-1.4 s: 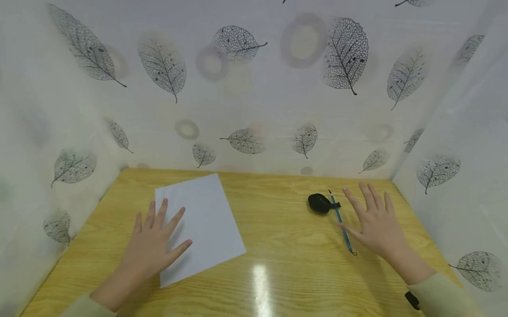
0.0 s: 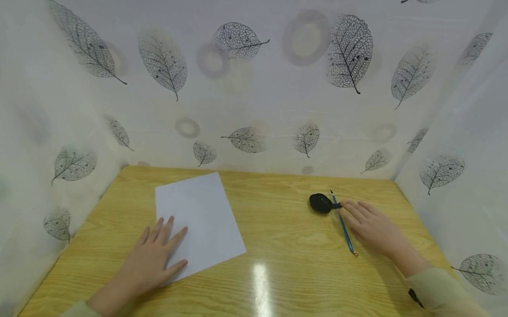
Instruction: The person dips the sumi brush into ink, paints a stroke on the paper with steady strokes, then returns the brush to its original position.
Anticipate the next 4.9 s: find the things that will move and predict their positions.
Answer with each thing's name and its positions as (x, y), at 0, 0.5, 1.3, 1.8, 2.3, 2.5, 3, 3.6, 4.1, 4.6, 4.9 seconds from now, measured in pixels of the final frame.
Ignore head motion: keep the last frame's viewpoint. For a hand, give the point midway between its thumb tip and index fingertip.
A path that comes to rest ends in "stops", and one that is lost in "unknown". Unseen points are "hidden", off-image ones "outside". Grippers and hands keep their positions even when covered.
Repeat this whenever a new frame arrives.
white sheet of paper: (198, 225) (199, 225) (207, 226) (211, 226) (222, 226) (224, 226) (232, 226) (239, 224) (247, 224) hidden hidden
blue sumi brush: (343, 222) (343, 222) (341, 222) (340, 222) (341, 221) (341, 220) (343, 215) (343, 211) stops
right hand: (343, 219) (344, 221) (343, 225) (340, 226) (341, 225) (341, 224) (343, 217) (343, 213) (343, 209) stops

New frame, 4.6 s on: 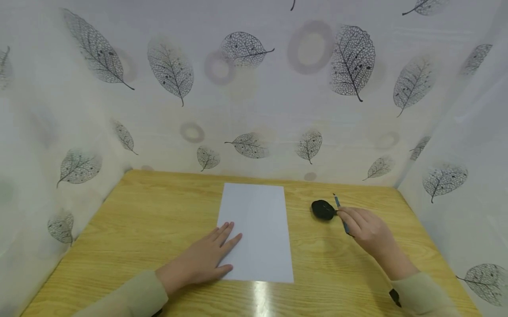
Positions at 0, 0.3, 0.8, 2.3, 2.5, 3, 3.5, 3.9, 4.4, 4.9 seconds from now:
blue sumi brush: (342, 215) (344, 215) (350, 213) (351, 206) (351, 206) (351, 206) (356, 204) (359, 204) (365, 205) (366, 205)
right hand: (343, 213) (344, 213) (346, 211) (348, 206) (349, 206) (350, 206) (355, 204) (359, 203) (364, 203) (366, 202)

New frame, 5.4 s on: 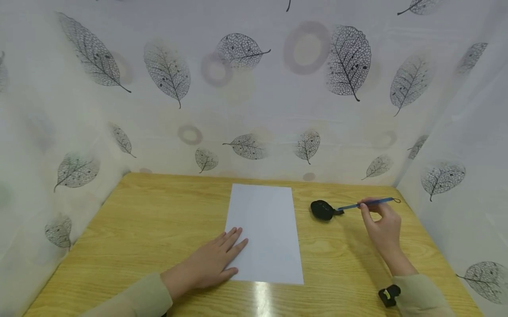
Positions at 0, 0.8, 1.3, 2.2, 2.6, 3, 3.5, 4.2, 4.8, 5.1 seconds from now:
blue sumi brush: (364, 204) (366, 204) (367, 204) (373, 202) (368, 199) (364, 197) (355, 196) (334, 194) (316, 194) (309, 194)
right hand: (363, 203) (365, 203) (367, 203) (373, 200) (368, 198) (363, 196) (354, 195) (333, 193) (316, 193) (308, 194)

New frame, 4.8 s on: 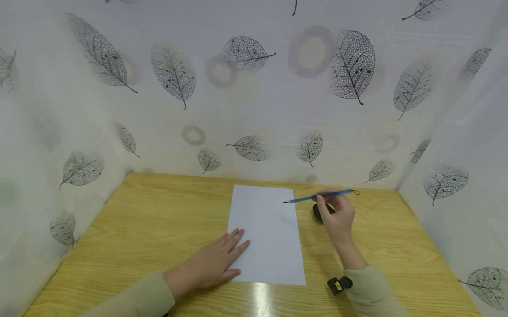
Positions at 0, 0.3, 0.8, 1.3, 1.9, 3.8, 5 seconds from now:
blue sumi brush: (319, 196) (311, 196) (298, 198) (285, 199) (278, 202) (275, 206) (284, 206)
right hand: (318, 195) (311, 196) (297, 196) (284, 198) (275, 202) (274, 205) (284, 205)

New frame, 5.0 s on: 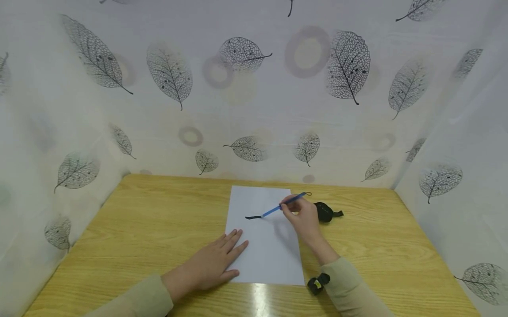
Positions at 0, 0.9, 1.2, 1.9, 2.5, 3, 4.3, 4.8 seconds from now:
blue sumi brush: (282, 206) (295, 206) (298, 207) (304, 208) (306, 209) (306, 208) (309, 205) (314, 204)
right hand: (281, 205) (294, 205) (298, 206) (303, 207) (305, 207) (305, 207) (308, 204) (313, 203)

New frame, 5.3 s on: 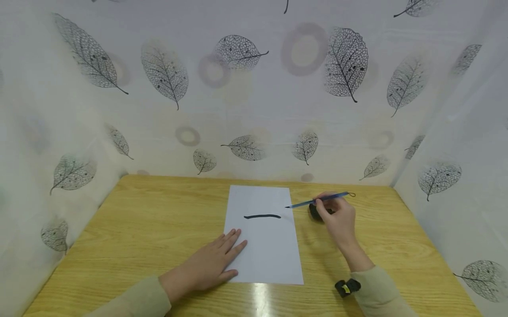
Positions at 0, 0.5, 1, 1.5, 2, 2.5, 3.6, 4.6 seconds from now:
blue sumi brush: (317, 200) (326, 199) (333, 199) (340, 202) (342, 208) (343, 212) (341, 223) (340, 230)
right hand: (316, 200) (324, 199) (331, 199) (336, 200) (339, 206) (340, 211) (342, 224) (339, 233)

